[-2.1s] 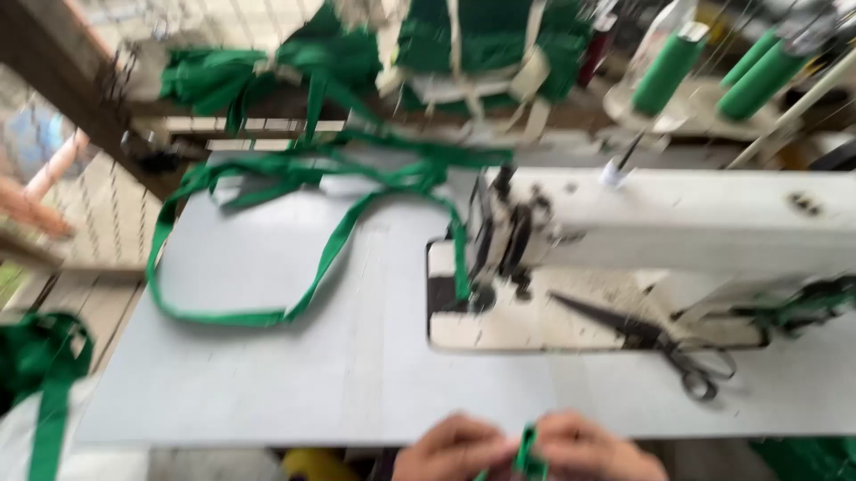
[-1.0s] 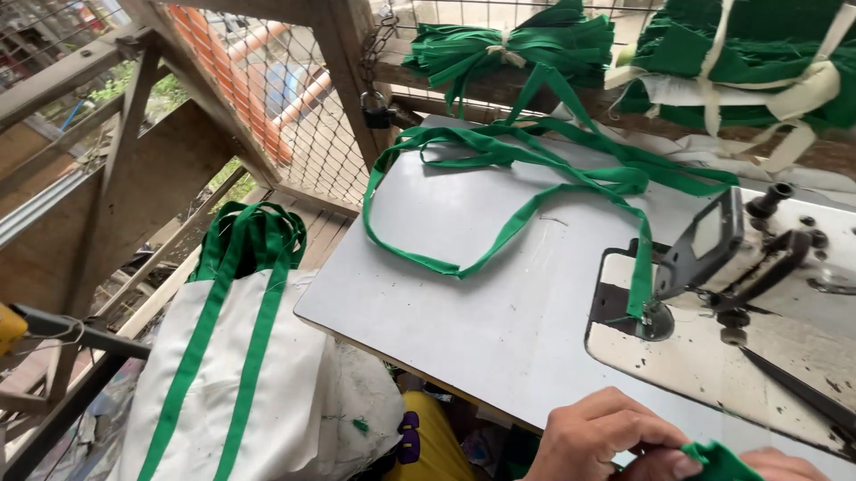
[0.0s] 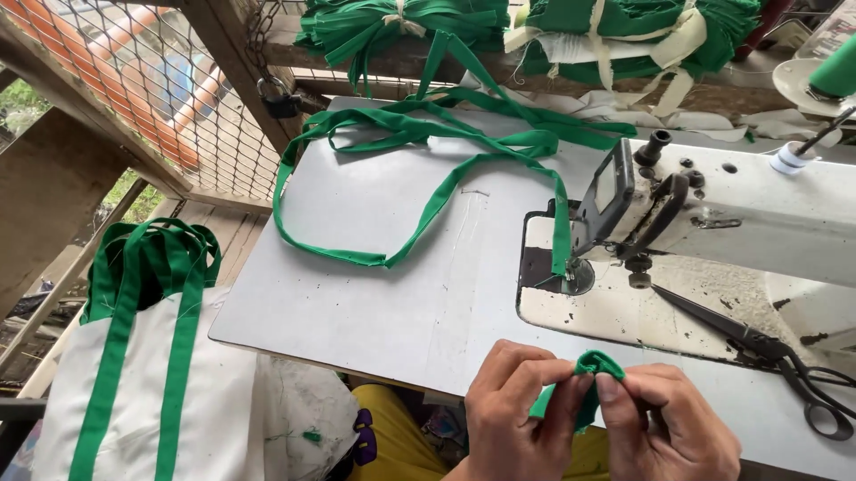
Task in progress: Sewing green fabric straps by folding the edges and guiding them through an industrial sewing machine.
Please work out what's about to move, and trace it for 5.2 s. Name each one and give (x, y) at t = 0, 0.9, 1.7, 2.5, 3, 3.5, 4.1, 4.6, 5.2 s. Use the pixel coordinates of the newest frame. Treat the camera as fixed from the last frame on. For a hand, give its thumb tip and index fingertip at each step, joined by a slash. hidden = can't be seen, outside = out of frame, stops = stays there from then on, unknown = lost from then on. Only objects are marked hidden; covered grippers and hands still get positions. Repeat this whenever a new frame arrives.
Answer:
green fabric strip: (583, 387) (584, 370) (598, 364) (578, 365) (568, 383) (587, 419) (589, 412) (543, 385) (557, 420)
left hand: (581, 372)/(576, 372) (582, 362)/(582, 356) (589, 370)/(590, 355) (569, 381)/(576, 344) (567, 396)/(562, 343) (622, 426)/(624, 399) (615, 391)/(612, 381) (545, 328)/(541, 319) (581, 380)/(581, 373)
right hand: (609, 371)/(614, 386) (600, 361)/(608, 359) (600, 371)/(606, 372) (589, 377)/(581, 362) (588, 377)/(582, 367) (605, 410)/(601, 408) (614, 391)/(606, 381) (542, 379)/(556, 369) (572, 418)/(556, 403)

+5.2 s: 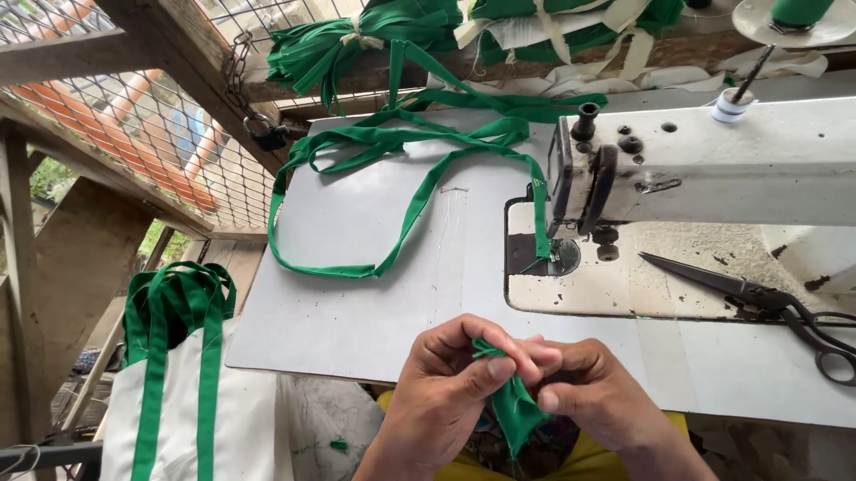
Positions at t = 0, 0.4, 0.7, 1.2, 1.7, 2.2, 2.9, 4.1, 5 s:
green fabric strip: (512, 404) (506, 387) (502, 380) (506, 394) (497, 396) (507, 396) (492, 405) (520, 381) (550, 359)
left hand: (509, 363)/(513, 356) (488, 323)/(488, 317) (484, 315)/(486, 311) (505, 336)/(509, 332) (504, 334)/(507, 329) (494, 330)/(494, 327) (500, 340)/(501, 329) (528, 316)/(529, 311) (565, 291)/(556, 283)
right hand: (540, 399)/(526, 386) (515, 366)/(515, 361) (514, 390)/(522, 377) (509, 391)/(510, 392) (534, 399)/(513, 383) (529, 388)/(537, 386) (506, 384)/(512, 376) (536, 401)/(530, 380) (556, 350)/(547, 335)

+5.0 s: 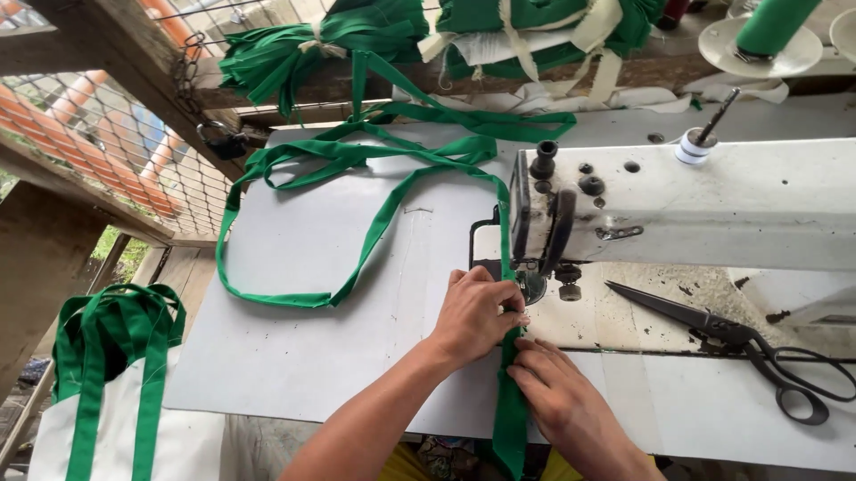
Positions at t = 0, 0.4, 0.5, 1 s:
left hand: (529, 320)/(520, 312) (519, 320)/(506, 316) (513, 325)/(508, 313) (512, 303)/(502, 298)
right hand: (518, 385)/(509, 368) (516, 376)/(507, 363) (522, 378)/(508, 365) (517, 351)/(508, 346)

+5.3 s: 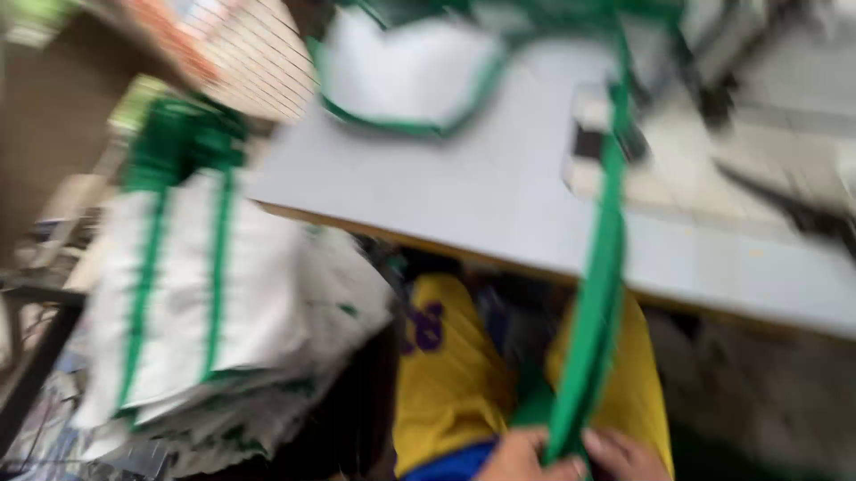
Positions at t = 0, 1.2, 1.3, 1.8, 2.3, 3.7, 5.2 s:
green fabric strip: (595, 314) (613, 350) (613, 350) (613, 346) (612, 343) (611, 348) (605, 324)
left hand: (577, 474)/(577, 479) (582, 450)/(572, 456) (573, 448)/(565, 456) (587, 469)/(575, 472) (586, 469)/(578, 473) (577, 448)/(578, 462) (617, 324)/(602, 321)
right hand: (580, 454)/(573, 460) (598, 464)/outside (600, 464)/outside (598, 466)/(601, 477) (600, 478)/(594, 480) (599, 480)/(589, 450) (578, 439)/(596, 461)

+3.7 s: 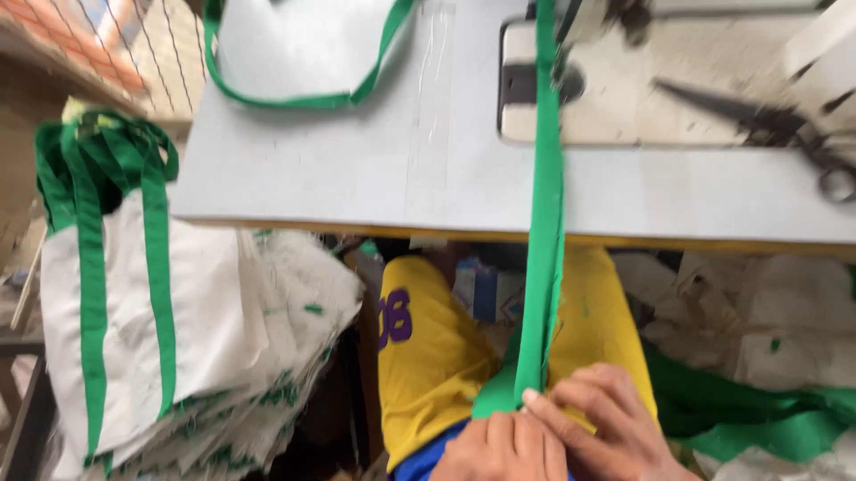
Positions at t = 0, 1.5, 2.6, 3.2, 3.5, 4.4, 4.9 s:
green fabric strip: (542, 281) (542, 255) (546, 271) (546, 267) (548, 261) (555, 254) (551, 241)
left hand: (523, 396)/(528, 410) (550, 252)/(534, 253) (553, 282)/(536, 278) (551, 315)/(541, 308) (553, 306)/(546, 322) (563, 191)/(572, 214) (564, 167)/(552, 172)
right hand: (553, 423)/(536, 395) (538, 381)/(561, 399) (550, 391)/(555, 391) (562, 391)/(554, 382) (563, 407)/(550, 386) (559, 409)/(542, 390) (540, 408)/(531, 395)

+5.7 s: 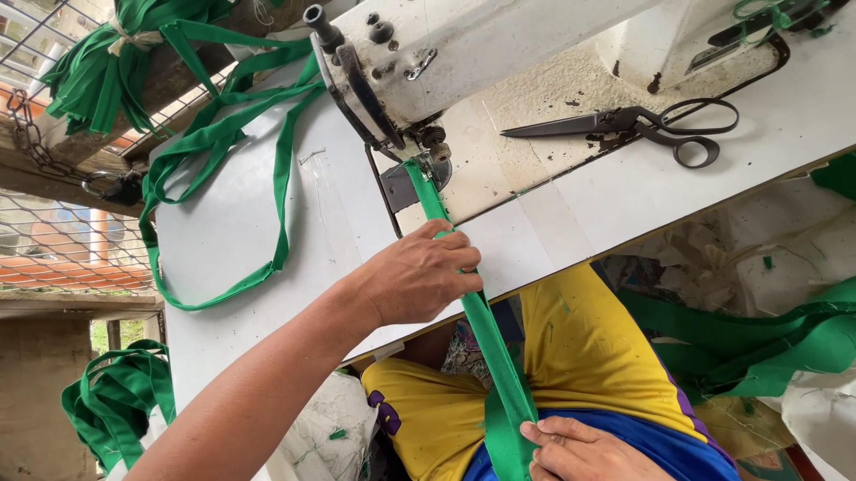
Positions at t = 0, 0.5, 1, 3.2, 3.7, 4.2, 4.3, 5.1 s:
green fabric strip: (484, 326) (484, 324) (482, 327) (475, 301) (473, 303) (476, 312) (480, 314) (463, 297)
left hand: (460, 284)/(458, 290) (448, 273)/(446, 293) (475, 301)/(459, 301) (440, 232)/(440, 237) (450, 233)/(447, 229) (462, 257)/(452, 229) (469, 267)/(455, 232) (450, 231)/(433, 199)

